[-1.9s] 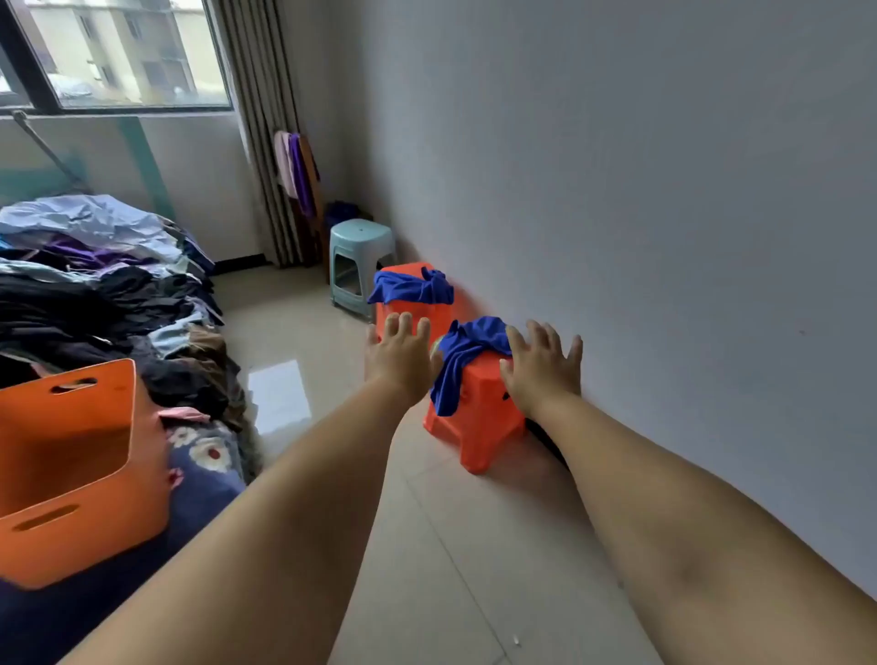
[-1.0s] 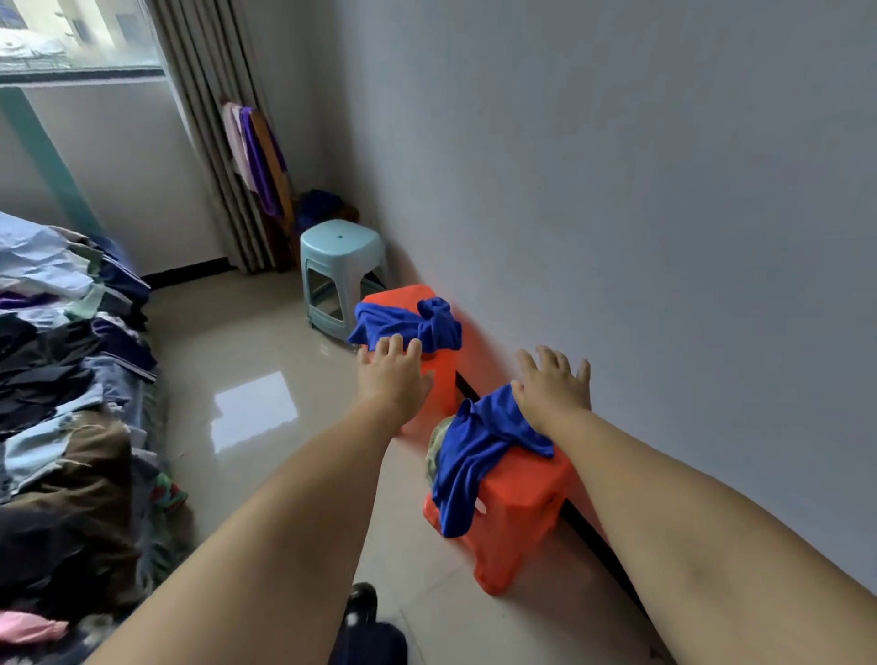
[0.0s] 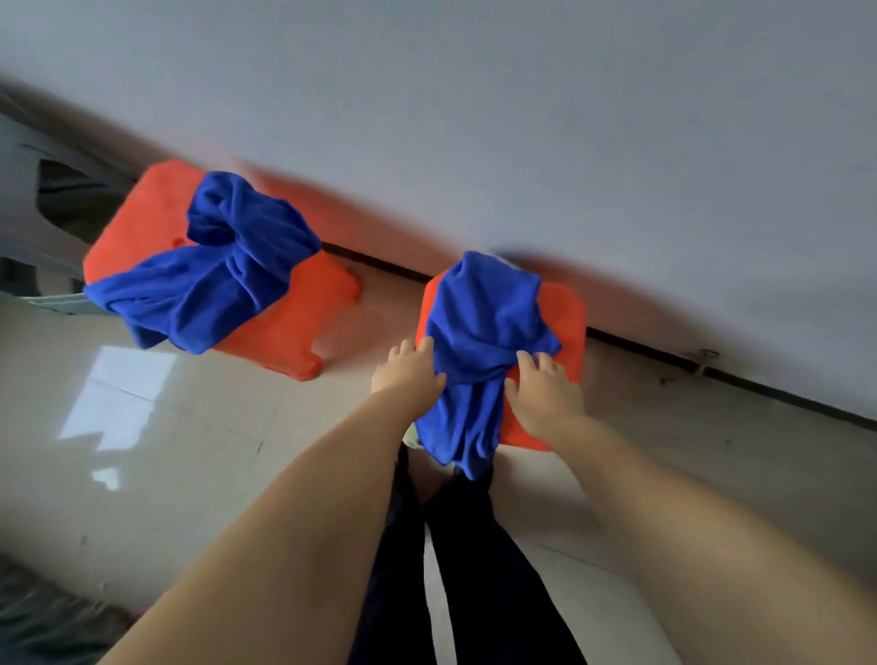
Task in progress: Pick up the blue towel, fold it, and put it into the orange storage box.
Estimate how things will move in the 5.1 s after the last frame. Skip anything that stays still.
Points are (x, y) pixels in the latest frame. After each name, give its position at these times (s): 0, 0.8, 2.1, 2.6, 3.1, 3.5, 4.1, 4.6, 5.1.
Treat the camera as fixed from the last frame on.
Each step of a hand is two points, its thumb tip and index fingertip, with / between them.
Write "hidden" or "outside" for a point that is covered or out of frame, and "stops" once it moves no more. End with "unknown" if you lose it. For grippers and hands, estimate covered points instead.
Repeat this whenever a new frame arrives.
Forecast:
blue towel: (480, 350) (485, 354) (664, 88) (673, 43) outside outside (516, 87) outside (634, 90)
left hand: (441, 372)/(426, 339) (440, 352)/(445, 353) unknown
right hand: (508, 376)/(522, 352) (526, 372)/(519, 377) unknown

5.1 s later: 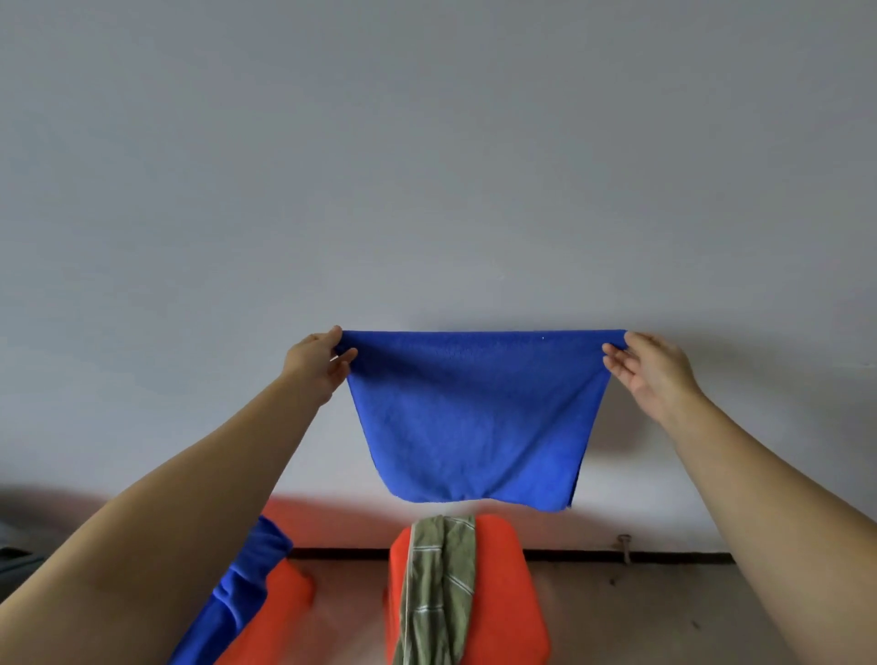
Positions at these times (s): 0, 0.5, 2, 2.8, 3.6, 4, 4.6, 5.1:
blue towel: (477, 414) (473, 439) (464, 586) (442, 573) (439, 583) (486, 524) outside hidden
left hand: (338, 327)/(339, 337) (349, 407)/(350, 410) (383, 578)/(381, 599) (390, 581)/(406, 590) (406, 577)/(402, 587) (449, 504)/(445, 509) (684, 584)/(691, 592) unknown
right hand: (623, 336)/(625, 339) (593, 411)/(594, 410) (529, 572)/(533, 595) (460, 551)/(461, 536) (461, 580)/(463, 582) (514, 521)/(511, 514) outside unknown

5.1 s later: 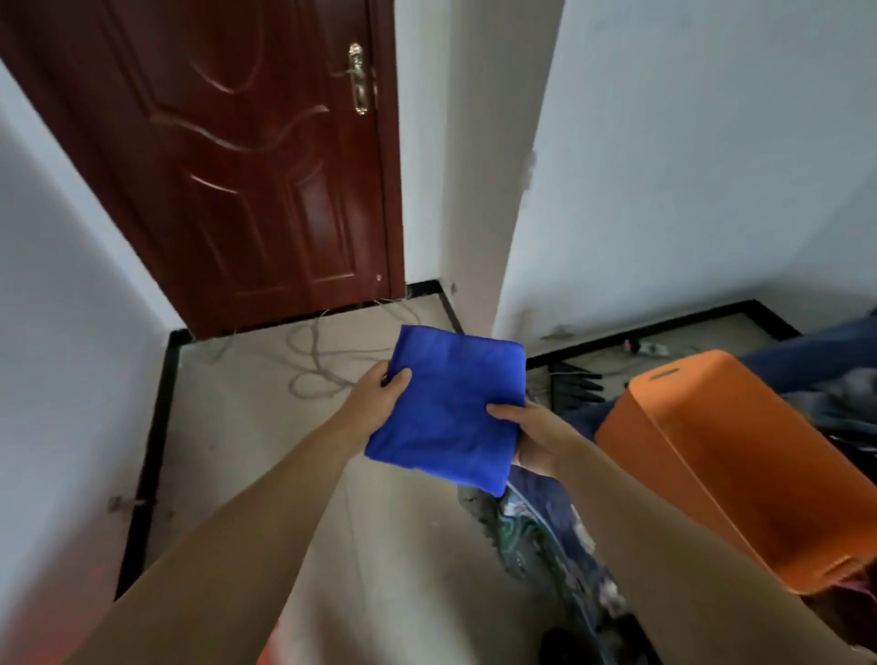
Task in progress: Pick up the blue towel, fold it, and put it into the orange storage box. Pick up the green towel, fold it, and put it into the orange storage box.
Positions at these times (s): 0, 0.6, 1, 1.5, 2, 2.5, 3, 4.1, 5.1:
blue towel: (449, 407) (755, 405) (697, 438) (678, 443) (711, 424) hidden hidden hidden hidden
left hand: (411, 365)/(415, 368) (703, 378)/(701, 377) (668, 410)/(664, 401) (651, 423)/(646, 409) (702, 347)/(691, 342) (500, 299)/(487, 295) outside outside outside
right hand: (480, 412)/(473, 398) (745, 430)/(732, 422) (693, 462)/(683, 468) (677, 470)/(670, 482) (737, 367)/(729, 360) (550, 297)/(539, 270) (91, 449)/(65, 421) outside outside

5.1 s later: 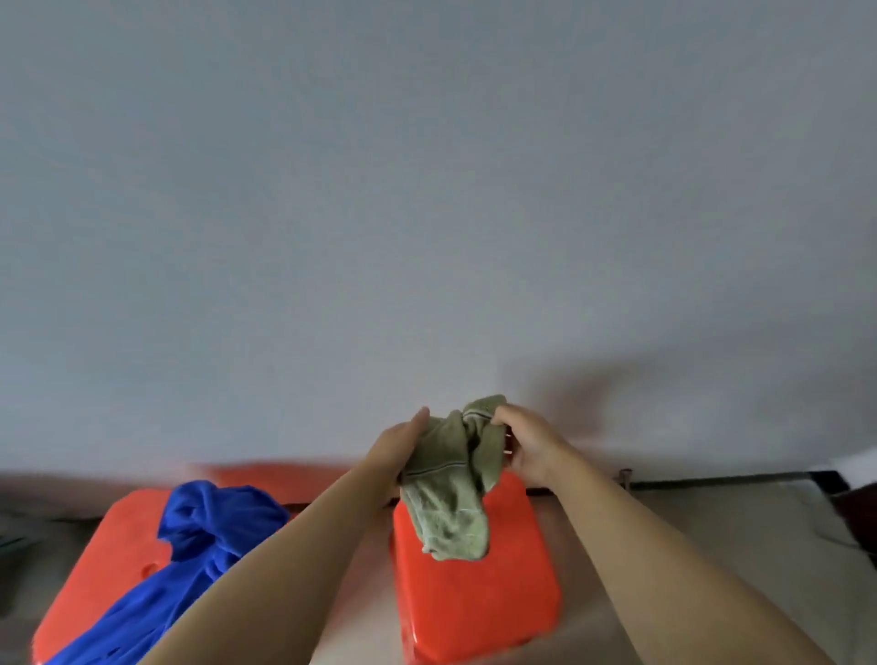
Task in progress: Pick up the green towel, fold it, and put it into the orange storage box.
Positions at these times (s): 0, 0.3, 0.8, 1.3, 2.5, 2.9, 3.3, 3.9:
green striped towel: (452, 473) (489, 389) (491, 377) (479, 336) (440, 367) (466, 382) (451, 373) (447, 354)
left hand: (429, 414)/(444, 432) (447, 349)/(467, 365) (352, 276)/(375, 280) (327, 242)/(348, 244) (295, 269)/(307, 272) (276, 266)/(291, 271) (279, 290)/(276, 299) (280, 243)/(280, 238)
right hand: (492, 429)/(491, 425) (505, 354)/(505, 355) (605, 284)/(596, 253) (649, 235)/(666, 212) (585, 360)/(594, 352) (598, 298)/(604, 307) (610, 290)/(604, 288) (597, 308)/(603, 311)

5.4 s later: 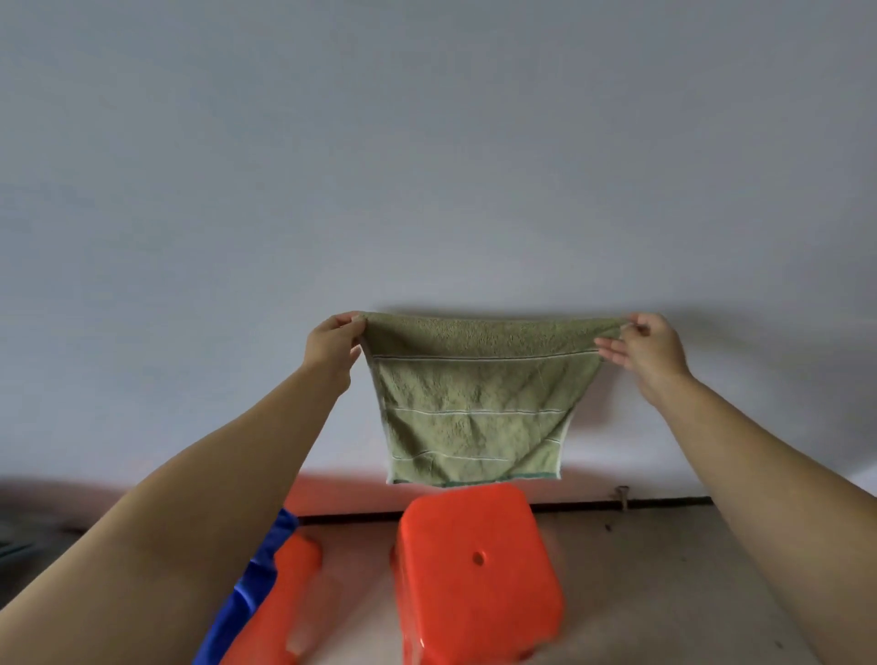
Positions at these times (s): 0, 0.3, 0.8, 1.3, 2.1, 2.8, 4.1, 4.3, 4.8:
green striped towel: (480, 398) (478, 410) (485, 539) (485, 555) (499, 549) (464, 537) (510, 500) (547, 497) outside
left hand: (364, 324)/(365, 321) (373, 379)/(374, 374) (388, 577)/(396, 569) (402, 515)/(406, 510) (411, 546)/(413, 560) (397, 543)/(419, 564) (480, 463)/(483, 471) (518, 451)/(519, 458) outside
right hand: (626, 328)/(623, 317) (612, 377)/(607, 371) (617, 557)/(613, 556) (574, 521)/(569, 516) (567, 535)/(569, 546) (426, 540)/(434, 534) (533, 493)/(526, 490) (577, 499)/(574, 483) outside

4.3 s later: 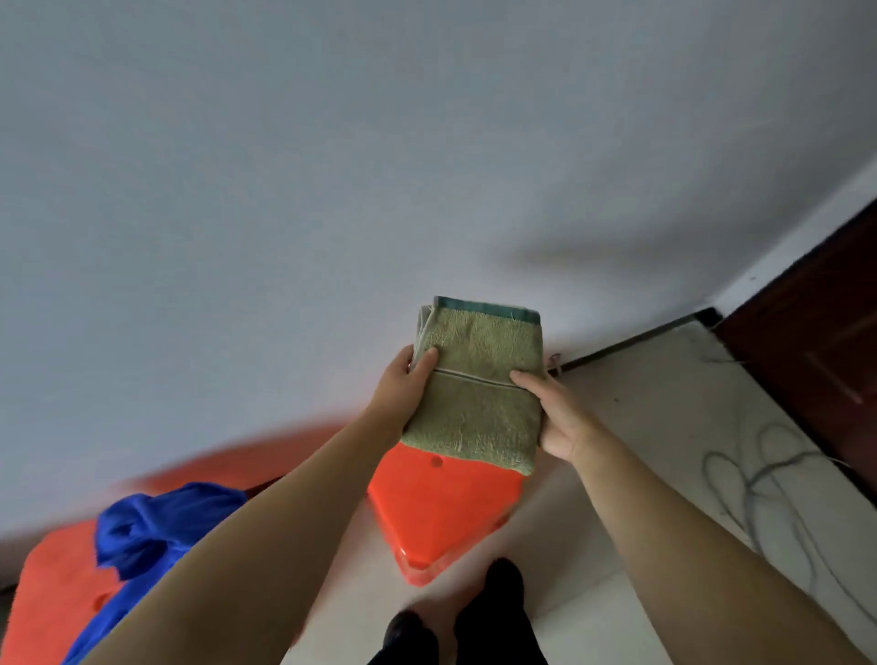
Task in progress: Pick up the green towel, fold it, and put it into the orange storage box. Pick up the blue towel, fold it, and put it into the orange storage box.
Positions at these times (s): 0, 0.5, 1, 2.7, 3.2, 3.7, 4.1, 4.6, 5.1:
green striped towel: (476, 384) (778, 569) outside outside hidden hidden hidden hidden hidden
left hand: (435, 348)/(440, 355) (764, 497)/(758, 486) outside outside unknown
right hand: (504, 376)/(499, 362) (857, 601)/(840, 565) outside unknown

